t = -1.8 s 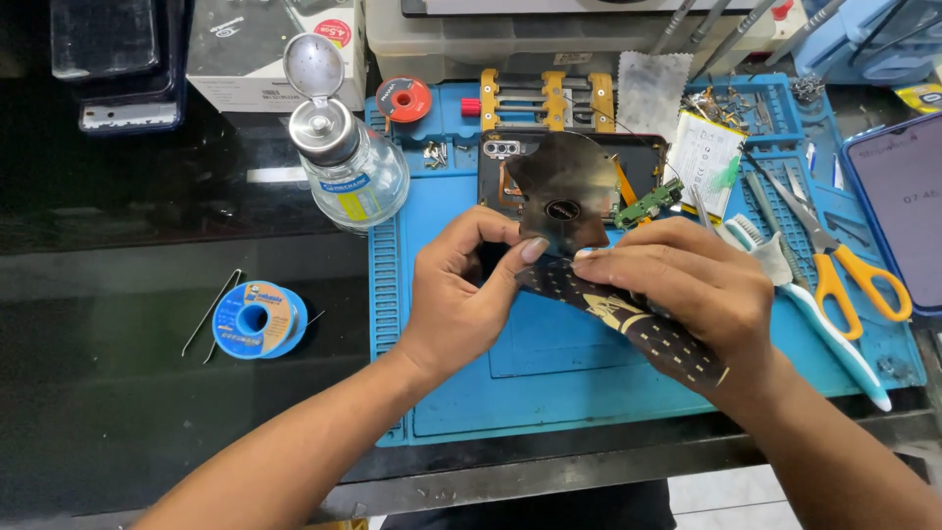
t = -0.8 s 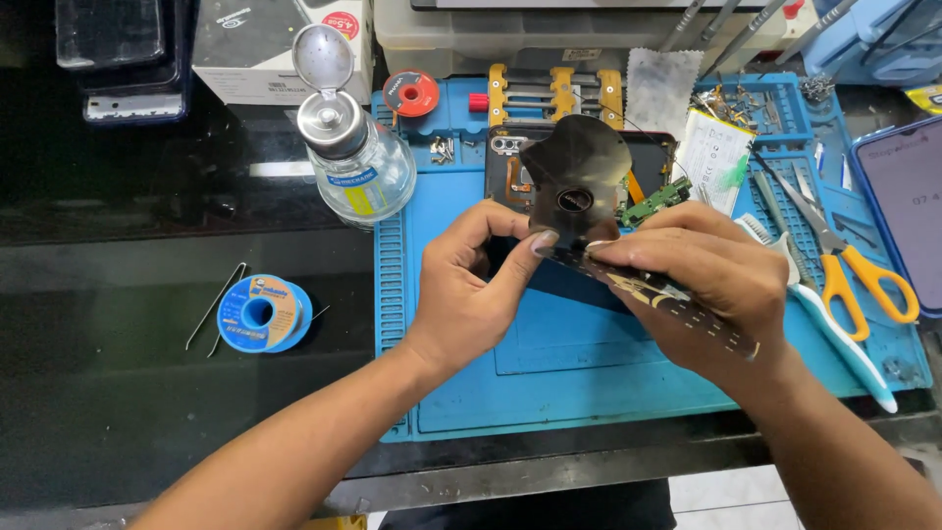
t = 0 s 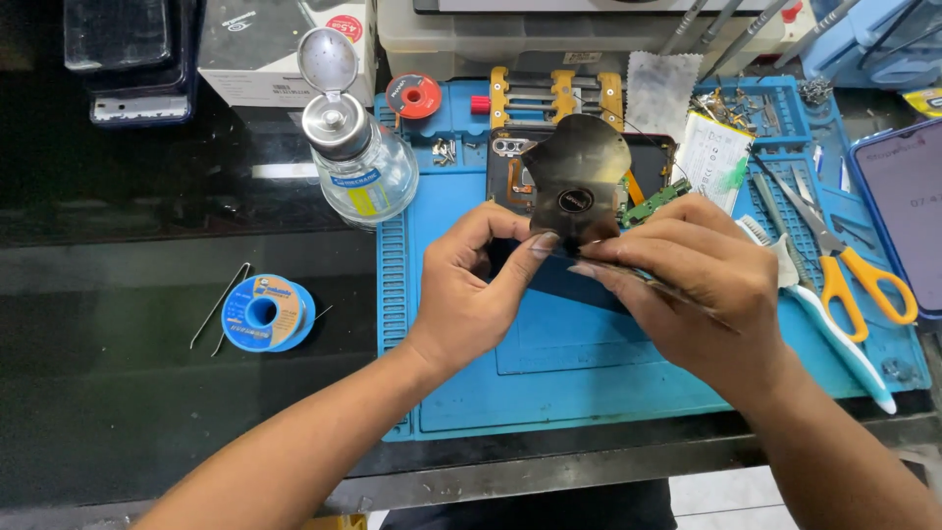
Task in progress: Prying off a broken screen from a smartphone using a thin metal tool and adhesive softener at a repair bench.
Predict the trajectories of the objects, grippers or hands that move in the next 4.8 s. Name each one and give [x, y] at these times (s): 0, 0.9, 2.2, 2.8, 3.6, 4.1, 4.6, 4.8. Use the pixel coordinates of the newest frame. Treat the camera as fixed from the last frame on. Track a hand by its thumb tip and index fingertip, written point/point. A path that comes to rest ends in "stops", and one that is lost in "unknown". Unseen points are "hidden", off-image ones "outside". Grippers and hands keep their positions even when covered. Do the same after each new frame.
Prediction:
thin curved metal pry tool: [577, 184] [576, 186] [488, 130] [428, 201] [440, 199] stops
black card with gold pattern: [658, 289] [662, 297] [649, 291] [641, 288] [654, 283] [665, 265] [668, 217] [667, 211]
left hand: [548, 241]/[540, 241] [549, 241]/[541, 241] [485, 199]/[490, 200] [404, 228]/[383, 256] [540, 261]/[539, 256] [555, 260]/[554, 246] [511, 267]/[531, 255] [519, 266]/[542, 260]
right hand: [581, 268]/[595, 252] [598, 261]/[605, 261] [589, 271]/[604, 257] [591, 278]/[606, 260] [594, 275]/[601, 252] [593, 278]/[604, 262] [587, 261]/[609, 240] [588, 259]/[604, 219]

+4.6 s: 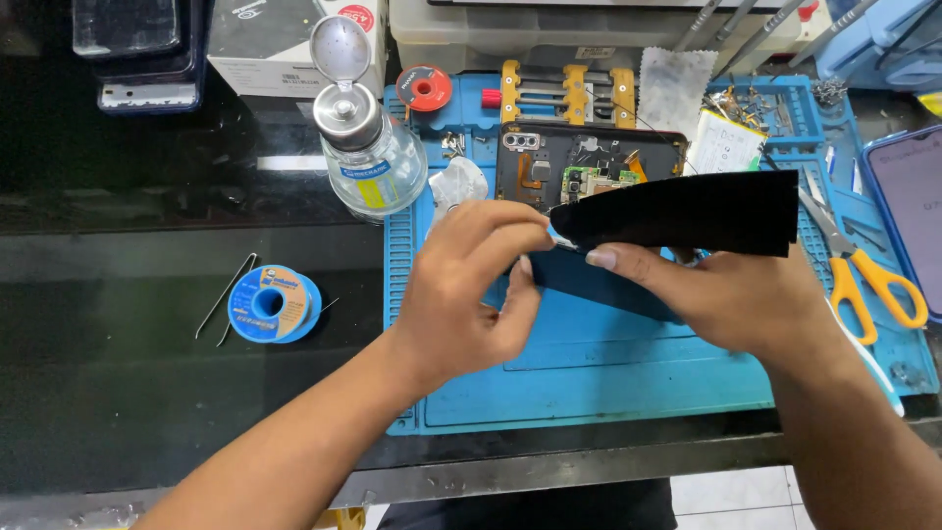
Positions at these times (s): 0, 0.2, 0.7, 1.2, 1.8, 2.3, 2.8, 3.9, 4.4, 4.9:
black card with gold pattern: [680, 213] [680, 207] [624, 352] [612, 361] [613, 357] [643, 278] [654, 199] [644, 189] stops
smartphone screen assembly: [599, 280] [600, 280] [578, 263] [577, 269] [574, 266] [587, 288] [616, 289] [597, 288] [594, 285] [611, 291]
left hand: [521, 260]/[542, 248] [530, 259]/[553, 253] [557, 279]/[558, 245] [541, 279]/[558, 255] [537, 281]/[559, 252] [578, 263]/[581, 249] [582, 255]/[552, 281] [585, 251]/[540, 283] stops
right hand: [597, 256]/[619, 236] [598, 254]/[615, 214] [620, 290]/[605, 276] [612, 293]/[594, 278] [612, 292]/[595, 273] [597, 275]/[605, 252] [664, 316]/[711, 240] [611, 288]/[619, 285] [613, 290]/[602, 287] [652, 267]/[681, 266]

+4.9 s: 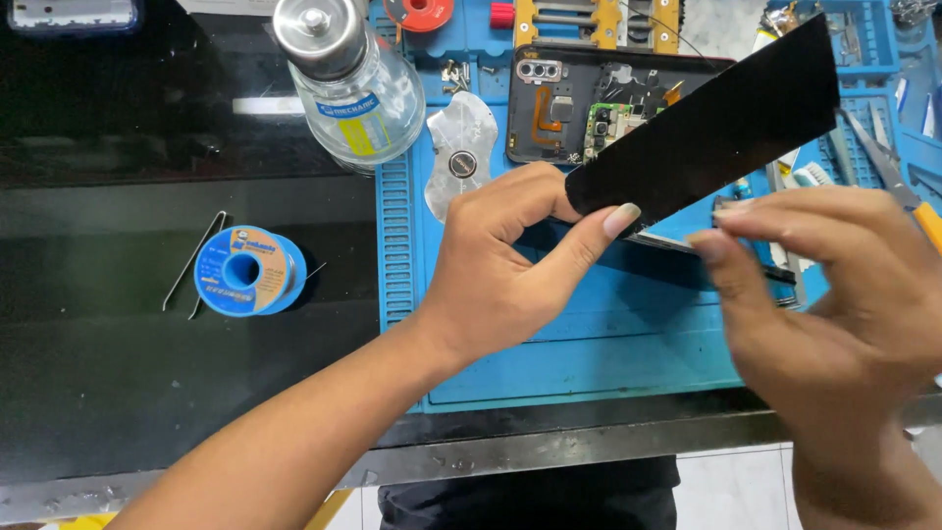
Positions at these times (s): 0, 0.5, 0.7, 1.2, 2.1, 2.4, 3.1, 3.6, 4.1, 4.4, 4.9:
thin curved metal pry tool: [462, 155] [462, 155] [462, 155] [458, 165] outside outside outside outside outside outside [703, 203]
black card with gold pattern: [706, 127] [638, 176] [655, 181] [636, 190] [686, 159] [695, 143] [715, 138] [740, 113] [740, 116] [671, 172] [710, 113]
smartphone screen assembly: [655, 262] [654, 256] [665, 264] [654, 271] [699, 265] [669, 268] [656, 266] [643, 262] [634, 267] [673, 266] [667, 265]
left hand: [623, 213]/[556, 250] [616, 211]/[569, 241] [617, 218]/[568, 251] [616, 226]/[558, 254] [627, 216]/[580, 249] [621, 215]/[579, 254] [626, 219]/[562, 254] [618, 219]/[561, 254] [615, 219]/[568, 254] [622, 212]/[552, 251] [621, 204]/[561, 247]

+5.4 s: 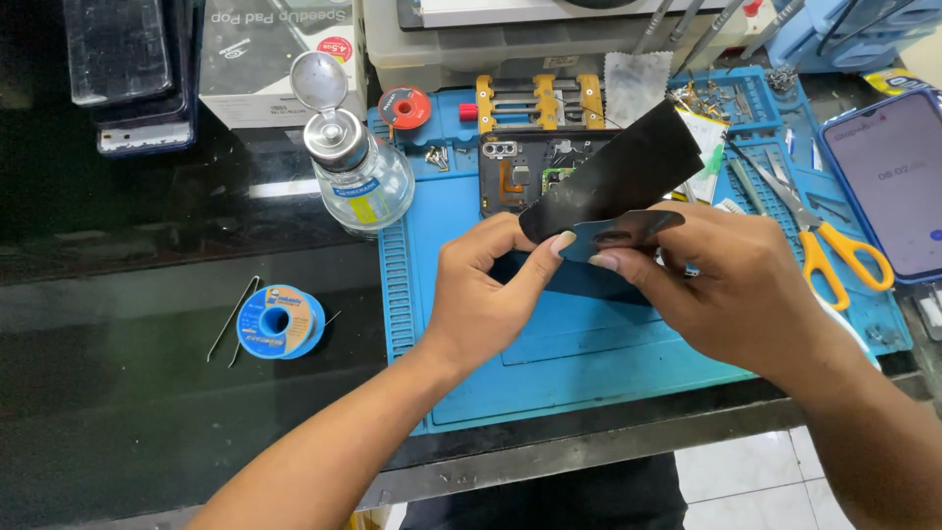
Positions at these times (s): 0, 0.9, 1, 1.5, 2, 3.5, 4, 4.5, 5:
thin curved metal pry tool: [618, 234] [642, 276] [643, 280] [645, 267] [677, 145] [567, 146] [576, 201] [628, 299] [570, 330]
black card with gold pattern: [614, 174] [610, 173] [609, 173] [619, 177] [578, 207] [535, 199] [617, 138] [621, 156] [626, 161]
smartphone screen assembly: [598, 281] [588, 278] [586, 280] [589, 280] [600, 272] [578, 267] [580, 268] [571, 260] [595, 267]
left hand: [564, 242]/[536, 274] [562, 239]/[539, 273] [561, 239]/[543, 272] [563, 239]/[536, 271] [559, 236]/[541, 262] [537, 209]/[541, 240] [535, 211]/[554, 220] [537, 213]/[546, 236] [538, 218]/[549, 228]
right hand: [608, 261]/[607, 242] [605, 270]/[605, 262] [601, 274]/[605, 262] [601, 266]/[608, 258] [625, 181]/[616, 156] [565, 177]/[603, 178] [578, 217]/[606, 213] [653, 329]/[642, 305] [625, 338]/[629, 308]

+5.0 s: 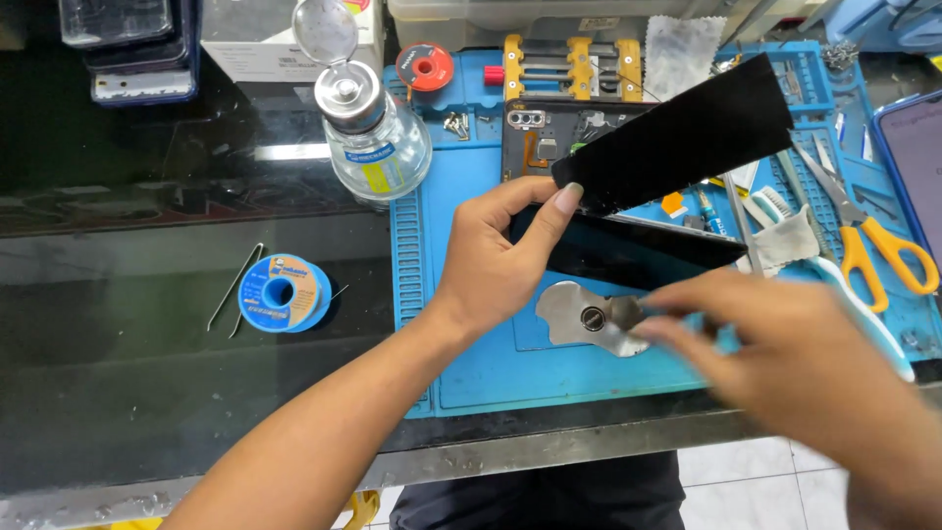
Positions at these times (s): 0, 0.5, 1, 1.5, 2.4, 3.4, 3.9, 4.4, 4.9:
thin curved metal pry tool: [593, 317] [603, 329] [694, 254] [732, 233] [654, 304] [660, 313] [656, 313] [655, 319] [656, 324]
black card with gold pattern: [677, 135] [681, 137] [677, 139] [677, 136] [677, 142] [678, 161] [682, 169] [697, 208] [619, 154]
smartphone screen assembly: [630, 252] [630, 250] [615, 250] [614, 250] [591, 250] stops
left hand: [571, 195]/[580, 206] [573, 196]/[578, 212] [573, 197]/[580, 210] [572, 197]/[581, 209] [574, 203]/[578, 213] [571, 212]/[559, 243] [571, 212]/[574, 218] [573, 220]/[576, 206] [519, 185]/[523, 183]
right hand: [653, 329]/[659, 298] [610, 366]/[640, 325] [678, 305]/[692, 253] [671, 272]/[701, 212] [634, 281]/[639, 265] [629, 270]/[626, 256] [616, 265]/[620, 260] [620, 275]/[623, 264] [626, 289]/[623, 269]

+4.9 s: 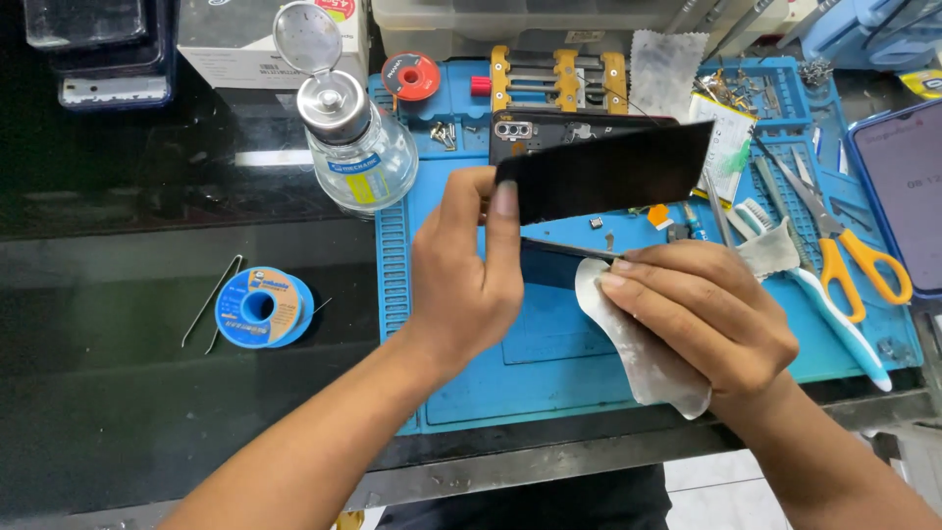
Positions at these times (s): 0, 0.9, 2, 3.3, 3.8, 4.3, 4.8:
thin curved metal pry tool: [645, 342] [639, 355] [647, 350] [678, 285] [669, 327] [675, 324] [697, 263]
black card with gold pattern: [606, 171] [447, 226] stops
smartphone screen assembly: [574, 265] [577, 270] [571, 275] [587, 275] [568, 270] [569, 268] [600, 270]
left hand: [507, 200]/[510, 198] [554, 234]/[581, 253] [551, 241]/[580, 259] [542, 239]/[577, 251] [531, 228]/[540, 184] [532, 230]/[537, 206] [552, 265]/[569, 237]
right hand: [614, 305]/[610, 285] [607, 310]/[604, 293] [614, 314]/[605, 286] [600, 281]/[615, 262] [619, 296]/[614, 262] [617, 305]/[607, 264] [633, 254]/[640, 243]

